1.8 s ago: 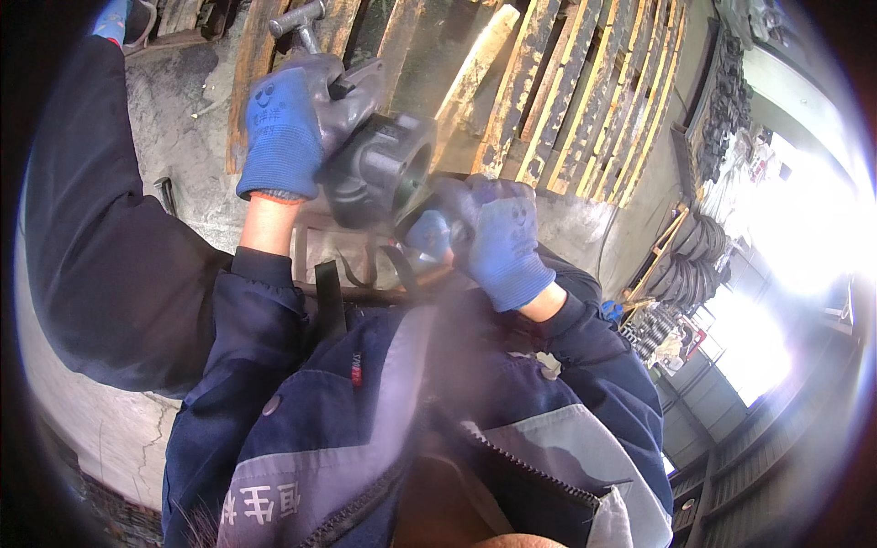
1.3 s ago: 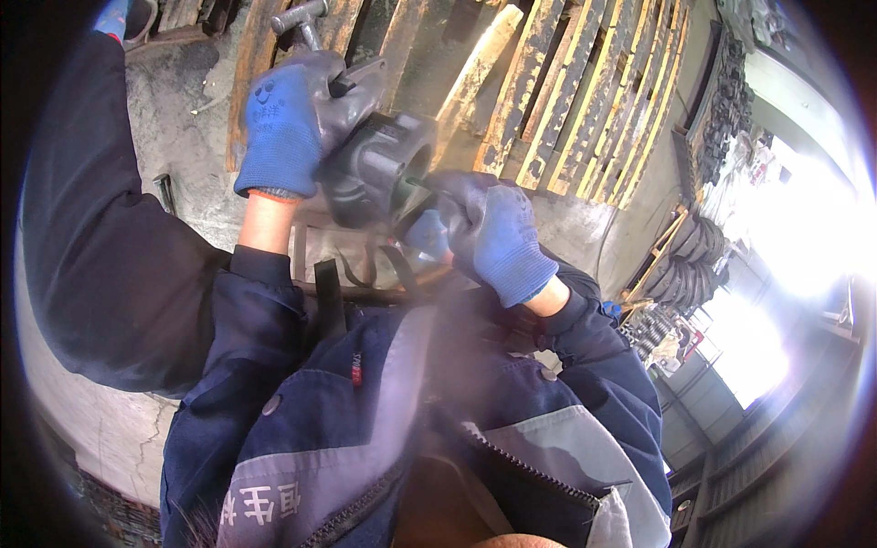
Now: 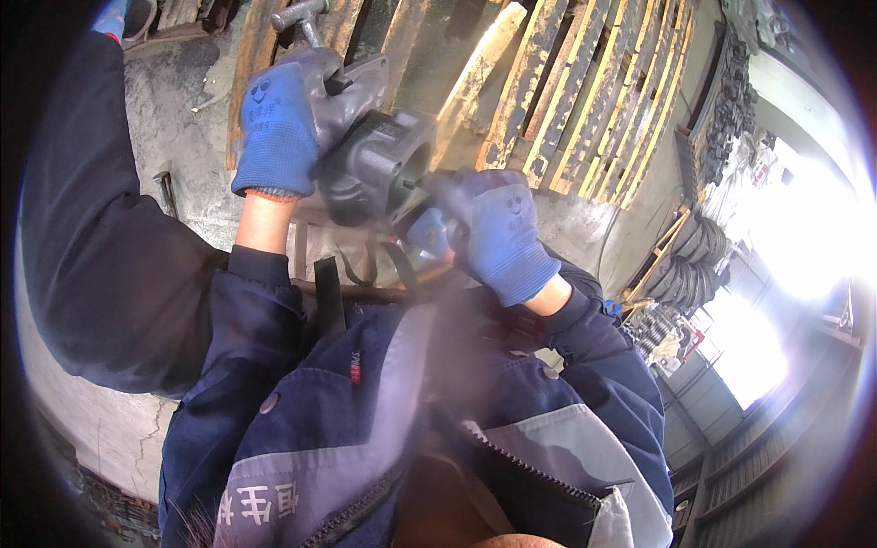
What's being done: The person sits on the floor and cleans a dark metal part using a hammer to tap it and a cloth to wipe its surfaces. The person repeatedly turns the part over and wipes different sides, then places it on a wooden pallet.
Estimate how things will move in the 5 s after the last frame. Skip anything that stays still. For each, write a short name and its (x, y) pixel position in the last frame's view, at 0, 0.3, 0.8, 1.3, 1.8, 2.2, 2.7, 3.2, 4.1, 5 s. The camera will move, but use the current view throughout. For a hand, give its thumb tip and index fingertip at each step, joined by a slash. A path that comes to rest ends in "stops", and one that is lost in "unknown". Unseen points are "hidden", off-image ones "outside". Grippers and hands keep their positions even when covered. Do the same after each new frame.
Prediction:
flat metal scraper blade: (414, 185) (416, 190) hidden hidden hidden (413, 209) (468, 186) (478, 183) hidden hidden
left hand: (374, 78)/(333, 76) (372, 89)/(334, 77) (372, 90)/(335, 76) (370, 90)/(333, 74) (371, 90)/(334, 75) (360, 86)/(326, 81) (356, 90)/(322, 89) (342, 79)/(314, 74) (347, 81)/(320, 73) (372, 86)/(335, 68)
right hand: (446, 204)/(431, 191) (433, 218)/(428, 195) (442, 231)/(430, 195) (448, 221)/(440, 200) (443, 229)/(437, 204) (443, 224)/(435, 213) (475, 198)/(469, 190) (469, 194)/(469, 191) (457, 190)/(463, 186) (442, 214)/(433, 188)

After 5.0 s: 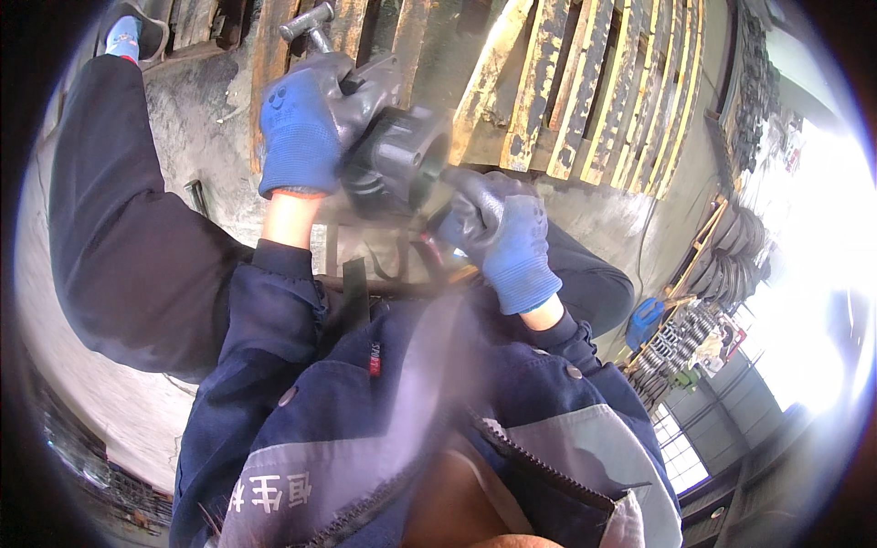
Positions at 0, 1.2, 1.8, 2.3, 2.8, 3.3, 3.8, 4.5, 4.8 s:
dark cast metal housing: (384, 142) (385, 145) (386, 145) (385, 146) (387, 144) (387, 144) (388, 143) (386, 144) (365, 144)
flat metal scraper blade: hidden hidden hidden (437, 180) (439, 176) (440, 171) (454, 171) (476, 172) (486, 172)
left hand: (381, 83)/(346, 71) (388, 85)/(350, 81) (384, 91)/(349, 83) (382, 91)/(348, 85) (383, 86)/(349, 82) (380, 84)/(346, 82) (382, 85)/(350, 87) (374, 81)/(345, 77) (334, 95)/(316, 101)
right hand: (462, 205)/(452, 179) (462, 211)/(446, 192) (456, 213)/(443, 197) (466, 198)/(461, 184) (462, 205)/(463, 188) (465, 205)/(472, 186) (476, 215)/(478, 195) (463, 204)/(460, 187) (495, 192)/(487, 166)

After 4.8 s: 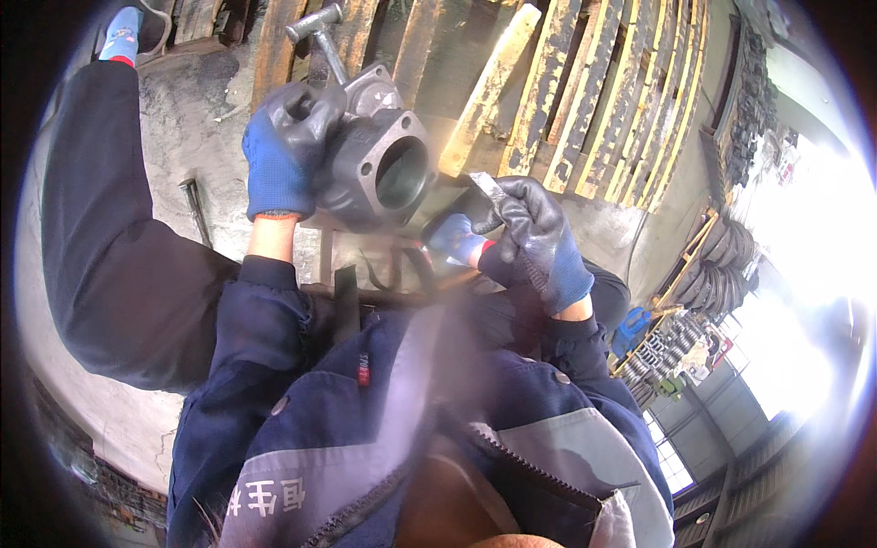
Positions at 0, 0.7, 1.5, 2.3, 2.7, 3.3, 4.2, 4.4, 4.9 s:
dark cast metal housing: (367, 153) (387, 168) (380, 157) (361, 149) (413, 39) hidden hidden hidden hidden
flat metal scraper blade: (488, 188) (488, 176) (488, 162) hidden hidden outside hidden hidden hidden
left hand: (339, 102)/(319, 107) (370, 109)/(344, 116) (363, 104)/(338, 114) (321, 107)/(313, 116) (309, 70)/(285, 44) (372, 106)/(358, 78) (224, 357)/(224, 355) (198, 367)/(195, 365) unknown
right hand: (496, 209)/(488, 182) (440, 188)/(465, 146) (485, 194)/(490, 181) (405, 158)/(406, 114) (429, 28)/outside outside (689, 122)/(672, 122) (691, 139)/(676, 136) (693, 179)/(688, 170)

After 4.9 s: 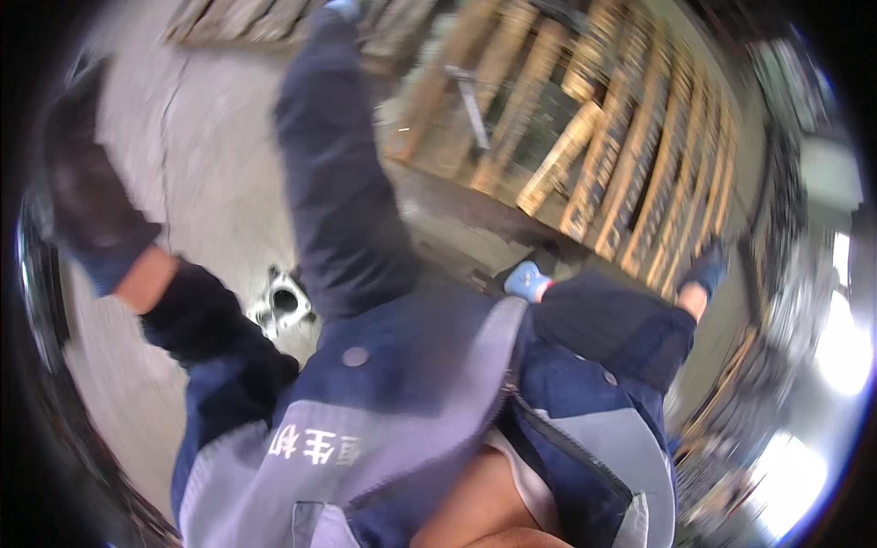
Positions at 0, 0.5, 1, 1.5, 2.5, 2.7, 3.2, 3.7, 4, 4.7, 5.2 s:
flat metal scraper blade: hidden (626, 371) hidden hidden (634, 191) (616, 205) (589, 225) (570, 239) (550, 221) (586, 229) hidden
blue and white glue tube: hidden hidden (502, 314) (654, 314) (594, 200) (573, 203) (569, 213) (537, 215) (524, 218) (565, 221) (580, 230)
left hand: (143, 111)/(139, 86) (447, 216)/(439, 215) (398, 197)/(392, 198) (659, 186)/(666, 172) (587, 205)/(604, 194) (586, 227)/(590, 206) (575, 231)/(577, 217) (557, 208)/(544, 201) (542, 203)/(544, 201) (548, 218)/(576, 214) (579, 233)/(585, 226)
right hand: (716, 239)/(713, 237) (625, 356)/(620, 352) (498, 311)/(495, 321) (652, 316)/(648, 310) (620, 212)/(601, 196) (595, 213)/(589, 208) (628, 239)/(632, 224) (554, 241)/(551, 231) (533, 222)/(529, 215) (568, 239)/(568, 220) (561, 246)/(576, 229)

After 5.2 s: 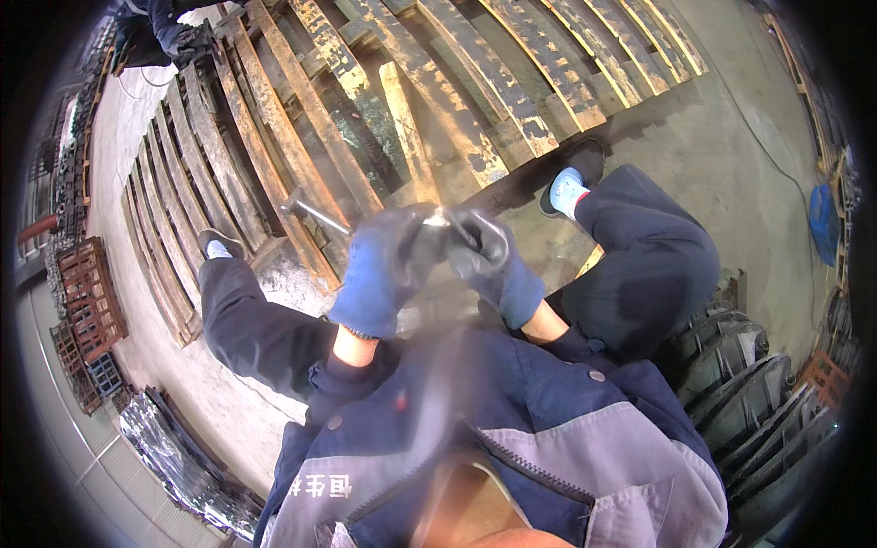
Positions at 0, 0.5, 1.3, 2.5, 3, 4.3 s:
flat metal scraper blade: hidden hidden hidden (633, 177) (633, 178) (470, 215)
blue and white glue tube: (436, 219) (437, 252) (445, 230) (458, 221) (457, 210) (444, 224)
left hand: (426, 235)/(431, 216) (429, 265)/(432, 235) (446, 244)/(448, 223) (475, 189)/(476, 198) (477, 192)/(466, 199) (402, 253)/(403, 231)
right hand: (442, 250)/(440, 216) (452, 270)/(451, 246) (460, 262)/(464, 249) (600, 192)/(585, 182) (603, 187)/(585, 182) (479, 229)/(447, 188)

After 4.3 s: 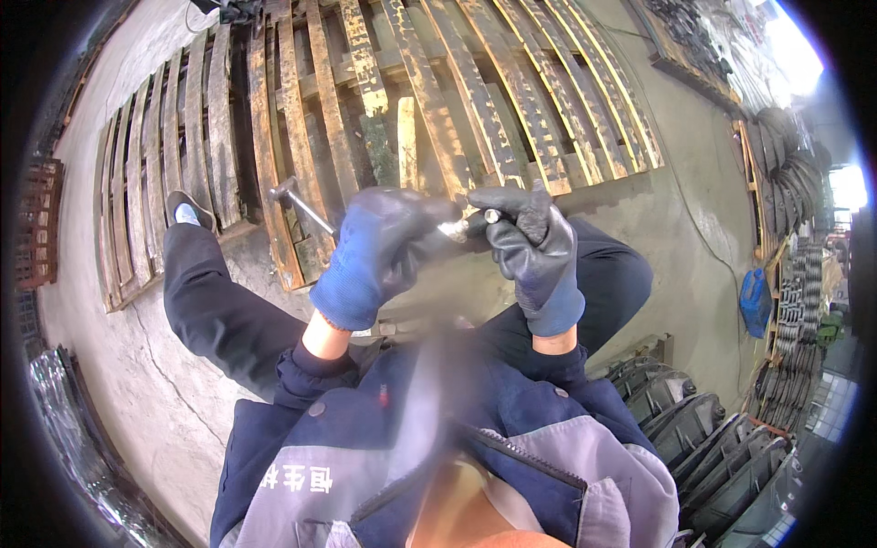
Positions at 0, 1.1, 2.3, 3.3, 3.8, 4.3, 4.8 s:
blue and white glue tube: (452, 229) (377, 279) (404, 256) (412, 302) (410, 294) stops
left hand: (430, 233)/(440, 213) (377, 278)/(375, 258) (401, 259)/(409, 239) (412, 299)/(407, 299) (477, 329)/(478, 325) (465, 338)/(465, 324) (471, 345)/(477, 337)
right hand: (492, 230)/(482, 191) (406, 274)/(387, 253) (414, 235)/(407, 232) (621, 147)/(608, 135) (645, 160)/(646, 147) (629, 129)/(610, 123) (658, 157)/(652, 144)

